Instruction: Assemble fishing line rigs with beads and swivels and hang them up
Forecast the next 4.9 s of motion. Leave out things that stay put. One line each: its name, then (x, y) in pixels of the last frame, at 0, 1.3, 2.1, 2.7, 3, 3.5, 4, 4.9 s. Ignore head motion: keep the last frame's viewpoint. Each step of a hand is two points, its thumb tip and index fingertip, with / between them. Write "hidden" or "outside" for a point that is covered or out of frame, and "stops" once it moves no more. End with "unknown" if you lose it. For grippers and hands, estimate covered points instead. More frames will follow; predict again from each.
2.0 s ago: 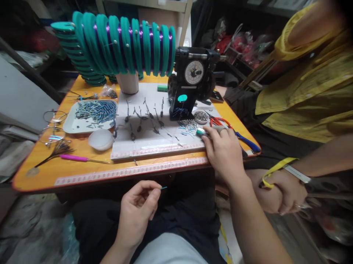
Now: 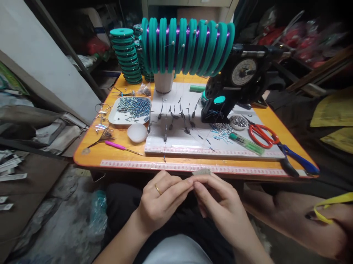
left hand: (187, 186)/(195, 184) (185, 180)/(185, 181) (183, 181)/(186, 182) (182, 183)/(185, 184) (182, 184)/(185, 187) (181, 184)/(185, 188) (185, 180)/(190, 177) (181, 180)/(186, 185)
right hand: (194, 184)/(186, 180) (193, 176)/(191, 176) (190, 176)/(188, 178) (189, 178)/(188, 180) (189, 180)/(189, 181) (189, 181)/(187, 183) (190, 179)/(189, 181) (189, 181)/(189, 184)

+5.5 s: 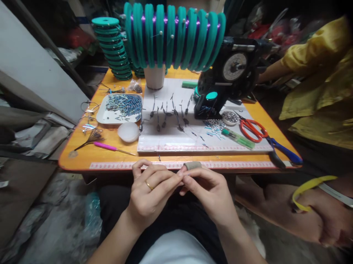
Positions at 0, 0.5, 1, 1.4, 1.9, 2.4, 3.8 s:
pink-handled needle tool: (113, 148) (113, 148) (105, 140) (203, 152) (196, 164) (197, 165) (88, 160)
left hand: (177, 177)/(184, 179) (177, 177)/(177, 163) (168, 175)/(171, 171) (160, 164)/(154, 169) (156, 162)/(148, 165) (157, 162)/(148, 166) (167, 180)/(174, 186)
right hand: (182, 179)/(180, 180) (127, 153)/(129, 155) (118, 152)/(114, 151) (184, 155)/(182, 154) (176, 162)/(178, 163) (176, 164)/(177, 163) (112, 152)/(107, 158)

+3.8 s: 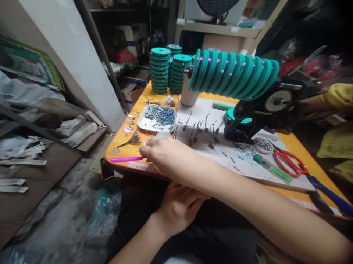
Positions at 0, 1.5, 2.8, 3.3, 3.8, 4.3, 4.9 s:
pink-handled needle tool: (137, 158) (142, 151) stops
fishing line with small blue sleeve: hidden (219, 190) (220, 191) (220, 192) (222, 195) (223, 199) (223, 199)
left hand: (202, 194)/(210, 201) (206, 188)/(214, 192) (209, 188)/(216, 193) (209, 191)/(217, 195) (209, 194)/(216, 198) (212, 196)/(219, 198) (212, 195)/(220, 198)
right hand: (155, 156)/(150, 160) (223, 191)/(224, 189) (267, 142)/(261, 142) (257, 185)/(256, 183) (234, 200)/(238, 198) (227, 203)/(224, 196) (230, 200)/(229, 200)

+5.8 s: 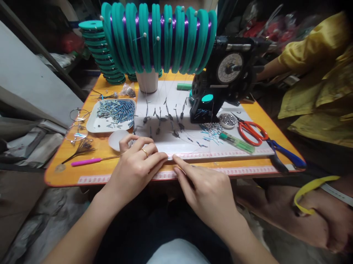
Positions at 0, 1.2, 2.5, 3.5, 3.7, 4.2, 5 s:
fishing line with small blue sleeve: (170, 159) (186, 156) (185, 156) (184, 155) (185, 156) (161, 176) (153, 183)
left hand: (165, 157)/(166, 157) (166, 156)/(169, 156) (165, 156)/(167, 157) (164, 156)/(166, 157) (163, 156)/(167, 157) (152, 175)/(156, 174) (153, 184)/(152, 174)
right hand: (179, 171)/(175, 157) (209, 169)/(203, 154) (209, 168)/(205, 154) (208, 170)/(204, 155) (209, 170)/(205, 155) (172, 186)/(166, 173) (161, 188)/(154, 186)

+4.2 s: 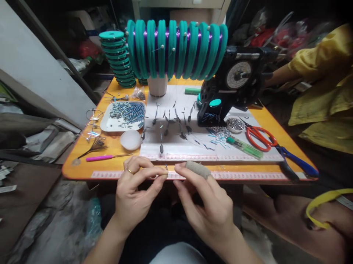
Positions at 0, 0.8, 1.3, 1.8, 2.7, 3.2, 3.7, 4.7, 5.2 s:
fishing line with small blue sleeve: (170, 175) (162, 181) (161, 179) (158, 178) (163, 182) (167, 184) (169, 183) (184, 184) (199, 181)
fishing rig with dark sinker: (162, 147) (162, 147) (162, 147) (162, 147) (167, 149) (165, 148) (165, 148) (163, 152) (170, 150)
left hand: (160, 174)/(165, 172) (161, 182)/(161, 172) (157, 183)/(155, 170) (154, 184)/(152, 175) (162, 185)/(164, 184) (165, 188)/(166, 190) (166, 187)/(167, 191) (183, 184)/(180, 189) (201, 185)/(193, 191)
right hand: (181, 184)/(176, 171) (169, 186)/(163, 183) (169, 181)/(162, 178) (165, 180)/(153, 173) (171, 181)/(163, 183) (187, 174)/(178, 160) unknown

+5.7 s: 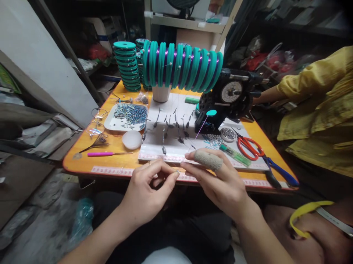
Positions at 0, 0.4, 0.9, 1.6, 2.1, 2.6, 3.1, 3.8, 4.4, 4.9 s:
fishing line with small blue sleeve: (179, 173) (173, 166) (183, 174) (184, 176) (192, 181) (198, 185) (208, 188) (215, 192) (201, 185) (202, 185)
purple thread: (200, 129) (202, 124) (197, 142) (205, 133) (212, 126) (206, 145) (211, 148) (217, 151) (208, 149) (209, 146)
fishing rig with dark sinker: (164, 150) (167, 150) (170, 150) (168, 154) (185, 137) (195, 148) (202, 151) (189, 155) (190, 153) (190, 152)
left hand: (177, 173)/(175, 181) (166, 167)/(171, 170) (184, 175)/(179, 184) (177, 177)/(184, 179) (186, 180)/(190, 187) (201, 185)/(197, 191) (212, 190)/(208, 194) (205, 191)/(212, 197) (197, 184)/(197, 193) (194, 186)/(201, 191)
right hand: (195, 172)/(182, 167) (177, 153)/(169, 155) (197, 172)/(193, 168) (194, 183)/(184, 184) (195, 160)/(189, 159) (196, 191)/(195, 192) (229, 200)/(213, 193) (245, 215)/(223, 206) (223, 200)/(210, 202) (217, 199)/(212, 201)

